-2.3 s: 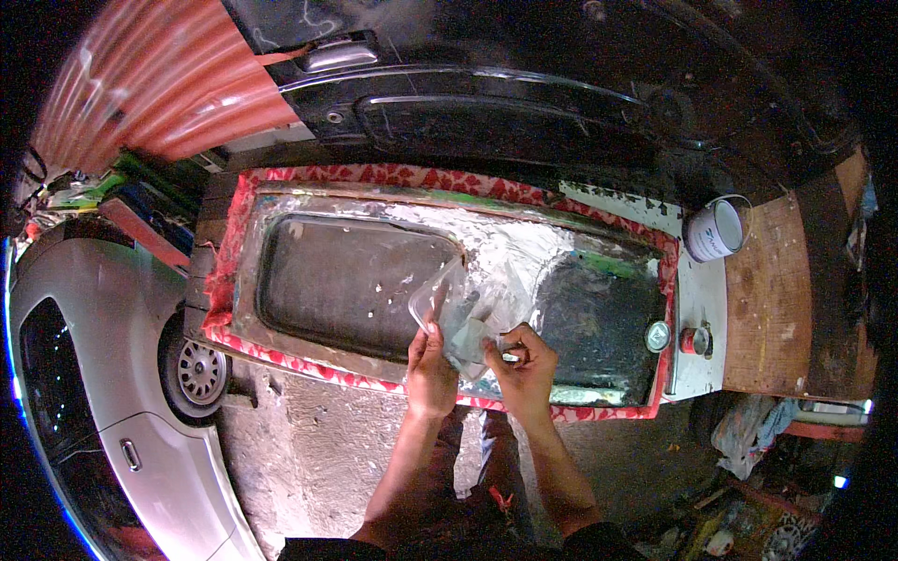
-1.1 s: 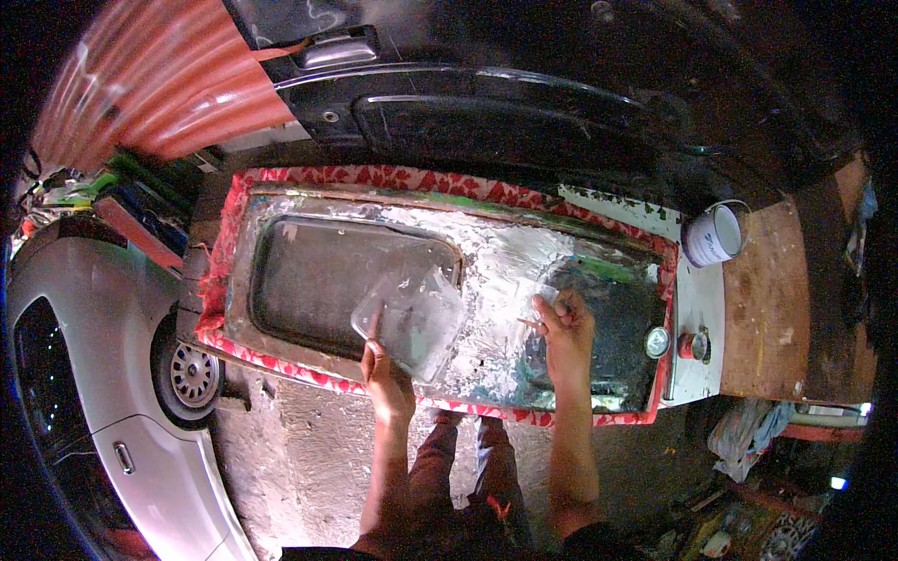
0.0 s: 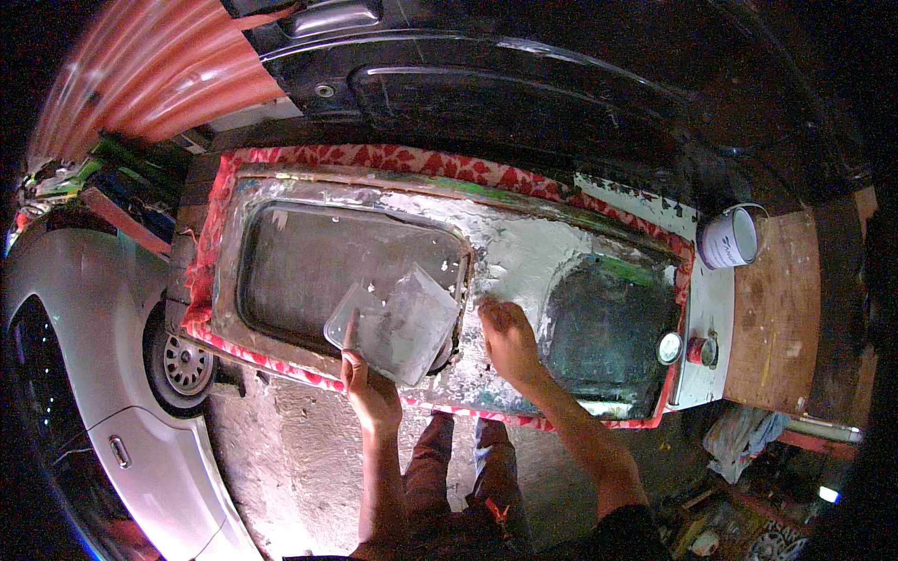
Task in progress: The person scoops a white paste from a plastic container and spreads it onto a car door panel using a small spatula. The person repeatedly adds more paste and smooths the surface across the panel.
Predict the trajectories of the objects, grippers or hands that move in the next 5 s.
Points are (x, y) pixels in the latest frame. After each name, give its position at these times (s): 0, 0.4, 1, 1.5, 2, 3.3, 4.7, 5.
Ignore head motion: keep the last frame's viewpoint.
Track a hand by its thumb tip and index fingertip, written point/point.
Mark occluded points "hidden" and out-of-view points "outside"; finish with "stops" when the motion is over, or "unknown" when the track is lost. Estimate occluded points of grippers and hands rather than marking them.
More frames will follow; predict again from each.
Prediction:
small flat spatula: (485, 300) (505, 261) (507, 268) (497, 305) (499, 300) (526, 291) (523, 275) (499, 301)
right hand: (489, 327)/(483, 309) (509, 280)/(505, 262) (508, 293)/(506, 280) (510, 319)/(502, 304) (515, 312)/(503, 299) (523, 290)/(540, 286) (522, 302)/(517, 277) (500, 331)/(488, 303)

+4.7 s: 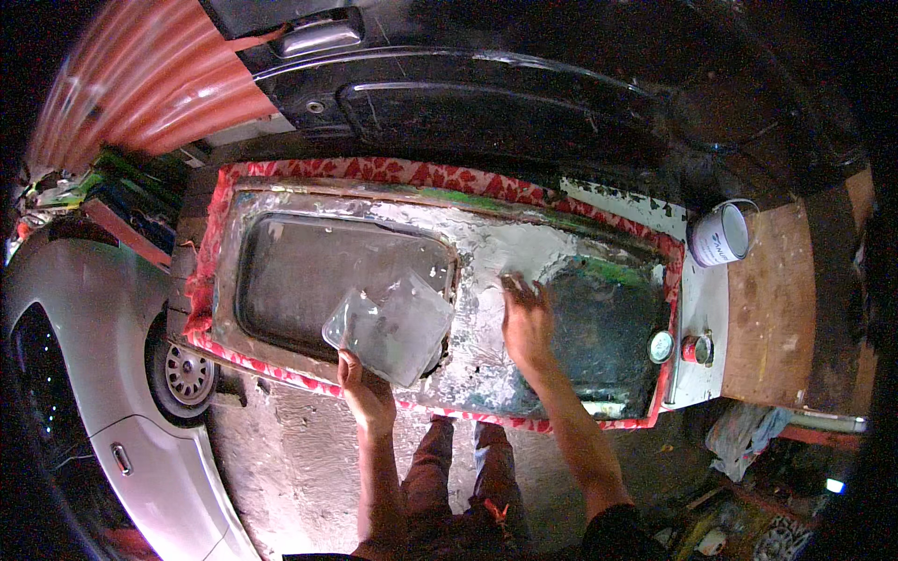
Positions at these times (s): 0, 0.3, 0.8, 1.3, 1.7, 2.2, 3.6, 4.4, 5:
clear plastic container: (390, 327) (393, 330) (386, 332) (395, 330) (393, 328) (397, 330) (413, 318) (458, 321) (480, 323)
small flat spatula: (511, 279) (489, 305) (505, 333) (497, 330) (525, 305) (486, 338) (527, 333) (504, 364) (486, 331)
left hand: (341, 350)/(353, 328) (345, 353)/(357, 331) (341, 355)/(353, 333) (348, 354)/(360, 332) (348, 352)/(360, 329) (350, 352)/(362, 330) (357, 339)/(368, 313) (410, 341)/(416, 306) (450, 344)/(446, 313)
right hand: (511, 305)/(505, 282) (490, 335)/(478, 308) (505, 350)/(488, 335) (495, 354)/(483, 332) (522, 330)/(508, 304) (494, 364)/(475, 346) (515, 327)/(523, 314) (493, 363)/(514, 377) (495, 339)/(510, 350)

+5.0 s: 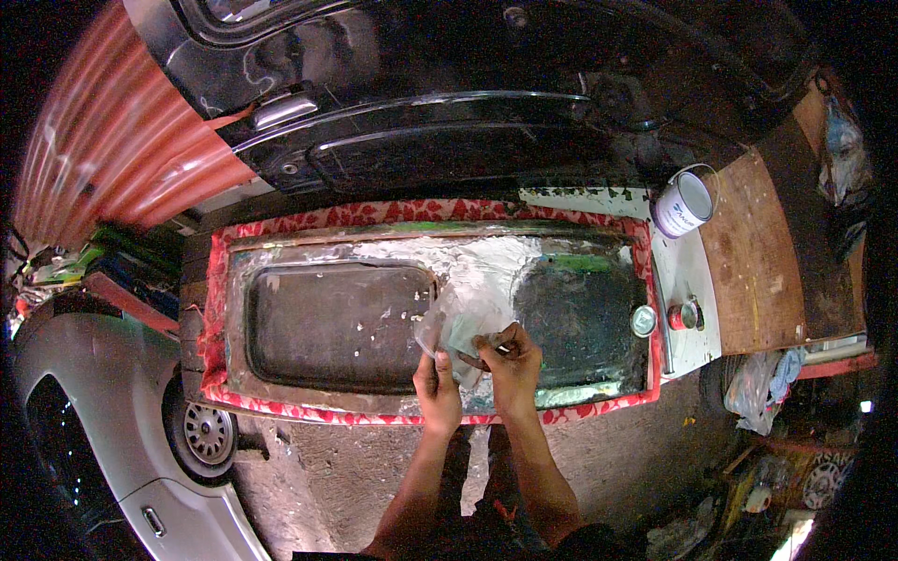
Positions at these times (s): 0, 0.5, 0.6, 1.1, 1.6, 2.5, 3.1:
clear plastic container: (463, 331) (412, 327) (396, 326) (370, 333) (372, 338) (375, 346) (373, 347)
small flat spatula: (470, 337) (515, 311) (512, 310) (467, 288) (454, 293) (453, 282) (467, 299)
left hand: (440, 354)/(433, 328) (379, 352)/(377, 330) (366, 352)/(363, 329) (341, 360)/(340, 336) unknown
right hand: (479, 342)/(494, 349) (522, 320)/(538, 326) (520, 318)/(533, 322) (473, 289)/(478, 283) (463, 312)/(451, 296) (462, 306)/(448, 289) (477, 306)/(464, 297)

